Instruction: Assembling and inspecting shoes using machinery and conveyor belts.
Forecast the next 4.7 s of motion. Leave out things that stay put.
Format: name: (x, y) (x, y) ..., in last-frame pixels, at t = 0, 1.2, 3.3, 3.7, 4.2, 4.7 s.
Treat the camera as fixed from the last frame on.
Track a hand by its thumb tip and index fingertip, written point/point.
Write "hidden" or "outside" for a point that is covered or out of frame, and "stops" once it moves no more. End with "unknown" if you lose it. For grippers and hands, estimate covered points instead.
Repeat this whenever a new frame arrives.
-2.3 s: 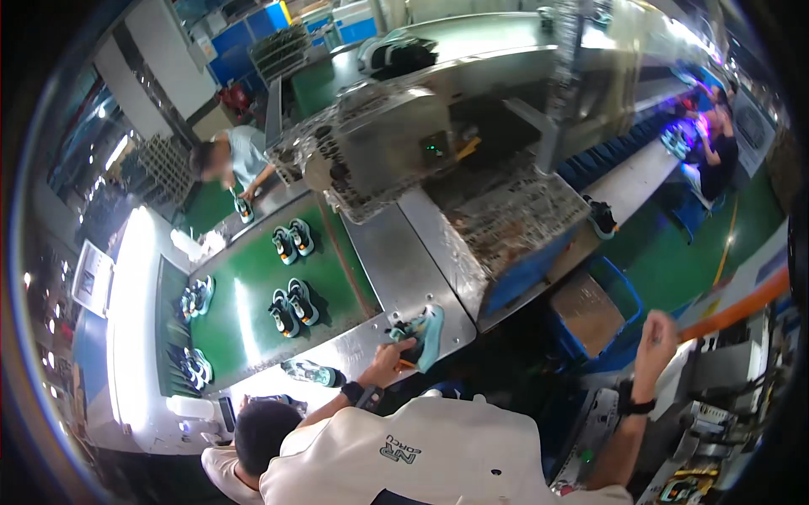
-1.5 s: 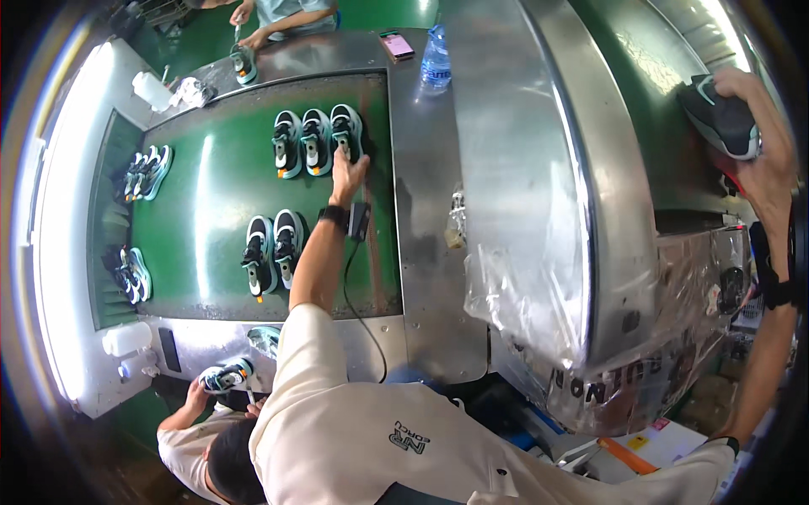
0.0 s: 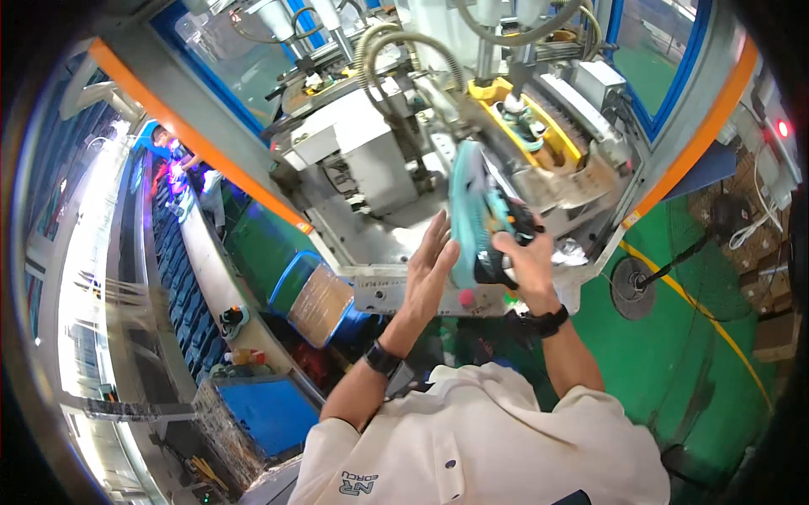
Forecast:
black and turquoise sneaker: (487, 215) (463, 135) hidden hidden hidden hidden
black and turquoise sneaker: (521, 122) (321, 216) outside outside hidden hidden
black and turquoise sneaker: hidden hidden (155, 498) (153, 491) (198, 450) (457, 273)
left hand: (456, 241)/(441, 214) (328, 272)/(334, 266) outside outside (194, 464)/(186, 435) (437, 275)/(432, 251)
right hand: (495, 238)/(507, 206) (458, 120)/(471, 111) (154, 493)/(147, 501) (123, 475)/(118, 465) (223, 462)/(194, 435) (472, 294)/(482, 247)

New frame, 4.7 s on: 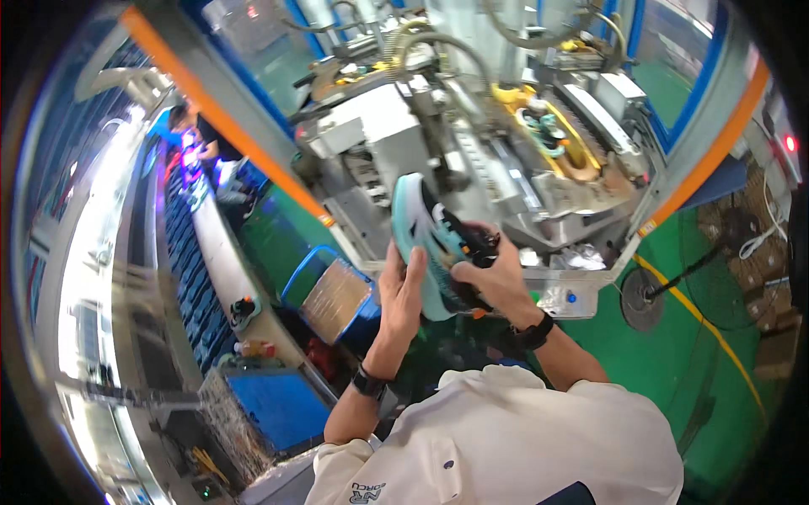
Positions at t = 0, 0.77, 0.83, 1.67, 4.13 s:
black and turquoise sneaker: (440, 249) (618, 191) (613, 170) (461, 129) hidden
black and turquoise sneaker: (544, 129) (487, 121) (487, 130) (326, 321) outside
left hand: (418, 248)/(416, 228) (496, 145)/(480, 142) (492, 144)/(484, 146) (354, 366)/(346, 359) outside
right hand: (455, 269)/(466, 225) (630, 199)/(643, 184) (626, 174)/(638, 161) (454, 155)/(456, 143) outside

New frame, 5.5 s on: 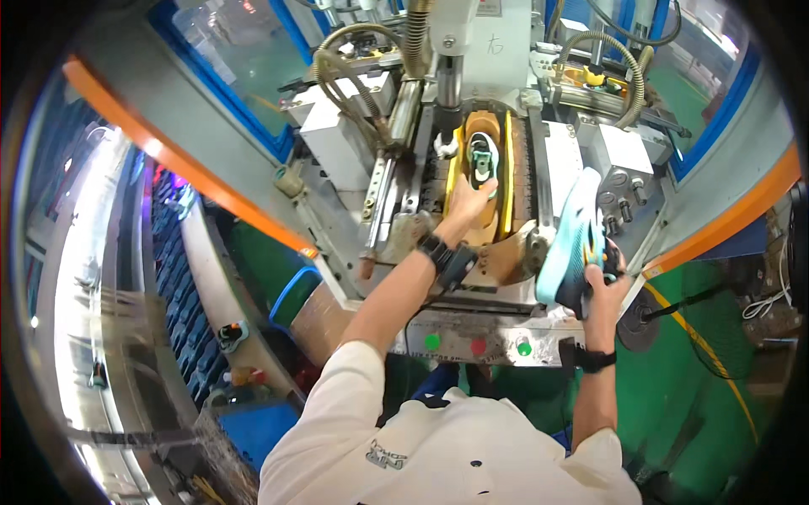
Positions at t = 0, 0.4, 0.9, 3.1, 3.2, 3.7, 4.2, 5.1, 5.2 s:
black and turquoise sneaker: (579, 244) (603, 187) (497, 164) hidden hidden hidden hidden hidden hidden
black and turquoise sneaker: (482, 160) (484, 169) (355, 303) outside stops
black and turquoise sneaker: hidden hidden hidden outside outside hidden outside (647, 257) (654, 254)
left hand: (491, 186)/(469, 186) (487, 175)/(482, 174) (331, 330)/(337, 315) outside (349, 504)/(352, 500) outside (241, 487)/(221, 458) (538, 183)/(510, 171) (533, 182)/(511, 169)
right hand: (585, 266)/(597, 242) (613, 196)/(625, 187) (488, 151)/(503, 143) outside outside unknown

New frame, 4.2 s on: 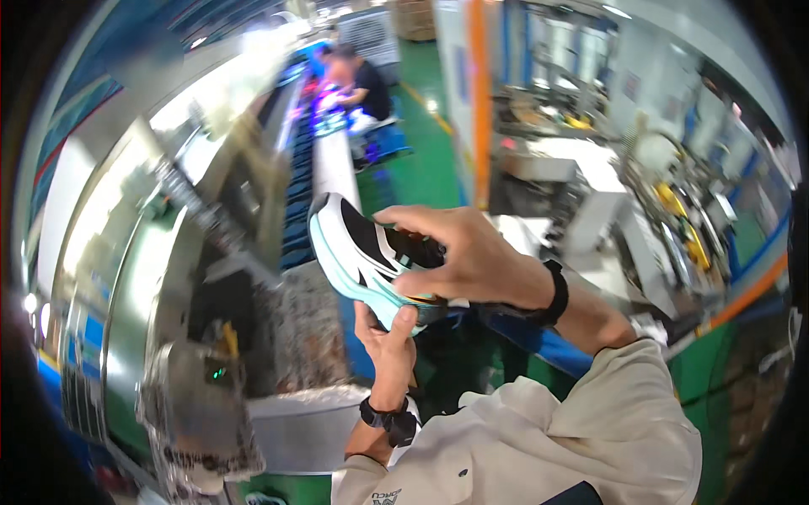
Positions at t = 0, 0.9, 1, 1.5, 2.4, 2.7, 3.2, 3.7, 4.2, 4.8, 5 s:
black and turquoise sneaker: (373, 263) (709, 266) (712, 270) (650, 207) (673, 185) (673, 185) (673, 185) hidden hidden hidden hidden
black and turquoise sneaker: hidden (638, 212) (636, 215) (615, 241) (523, 291) (523, 291) (532, 300) (489, 360) (383, 457) (263, 472) (260, 476)
black and turquoise sneaker: hidden hidden hidden hidden hidden hidden hidden hidden (175, 165) (114, 279) (119, 282)
left hand: (407, 310)/(377, 280) (643, 231)/(627, 218) (639, 231)/(627, 217) (608, 237)/(602, 239) (532, 295)/(515, 301) (530, 294)/(516, 304) (538, 304)/(524, 313) (507, 382)/(487, 367) (382, 466)/(383, 465) (268, 469)/(263, 475) (324, 450)/(322, 450)
right hand: (404, 300)/(390, 218) (708, 292)/(716, 287) (712, 294)/(721, 289) (651, 207)/(660, 210) (564, 308)/(566, 305) (664, 189)/(669, 186) (683, 107)/(687, 100) unknown

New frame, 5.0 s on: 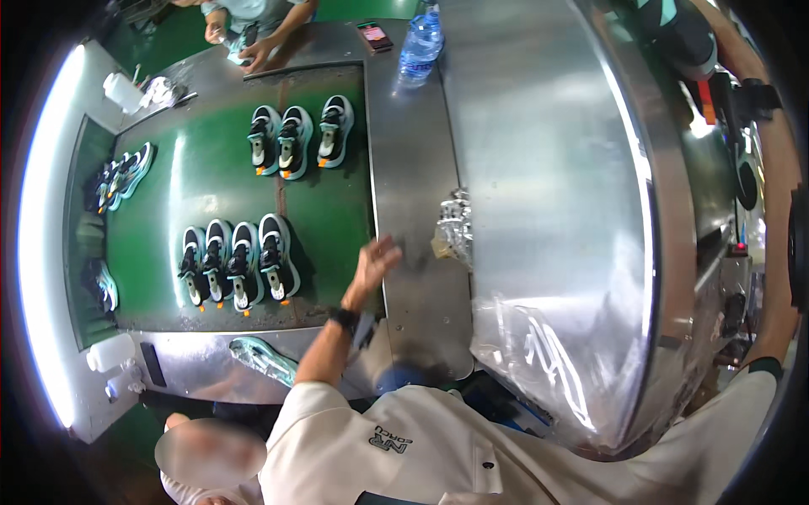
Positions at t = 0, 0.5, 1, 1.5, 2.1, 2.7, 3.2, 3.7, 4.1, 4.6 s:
black and turquoise sneaker: hidden hidden hidden outside outside outside outside (476, 459) (335, 296) (327, 242)
black and turquoise sneaker: (676, 35) (784, 255) (615, 475) outside outside outside outside outside hidden hidden
left hand: (399, 252)/(389, 236) (521, 405)/(529, 398) (590, 504)/(614, 476) outside outside (561, 502)/(563, 489) (522, 494)/(520, 484) (446, 427)/(440, 420) (329, 288)/(317, 278) (317, 276)/(289, 264)

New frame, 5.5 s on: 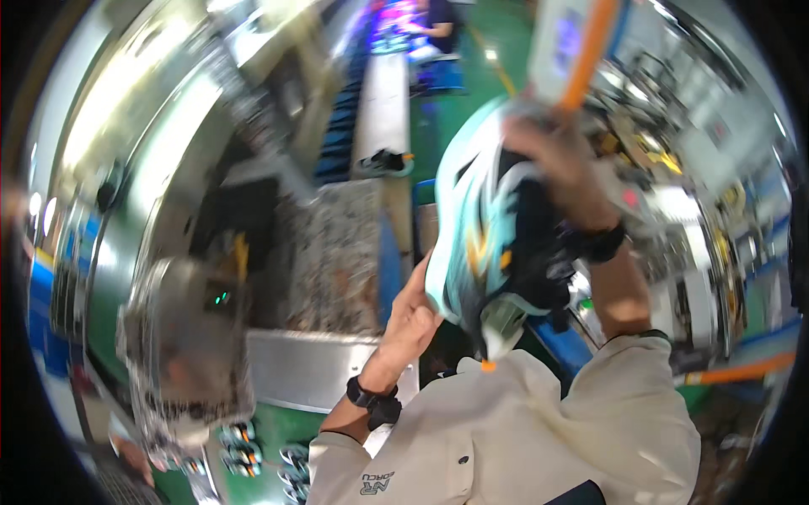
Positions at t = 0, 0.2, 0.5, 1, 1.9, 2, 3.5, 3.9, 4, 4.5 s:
black and turquoise sneaker: hidden hidden (725, 275) (687, 245) (654, 208) (646, 210) (302, 446) (285, 445) (282, 444) hidden
black and turquoise sneaker: (496, 227) (585, 259) (661, 280) (706, 332) (668, 241) (667, 239) hidden hidden hidden hidden
left hand: (428, 313)/(441, 249) (567, 270)/(573, 259) (662, 292)/(648, 266) (680, 265)/(670, 251) (597, 245)/(585, 236) (587, 247)/(575, 238) (319, 440)/(313, 448) (315, 431)/(309, 446) (315, 433)/(309, 449) (338, 437)/(323, 446)
right hand: (500, 144)/(494, 125) (632, 232)/(612, 217) (661, 295)/(662, 286) (708, 344)/(715, 340) (673, 235)/(681, 236) (672, 234)/(680, 235) (144, 166)/(114, 170) (79, 277)/(68, 271) (82, 277)/(72, 271) (78, 251)/(74, 240)

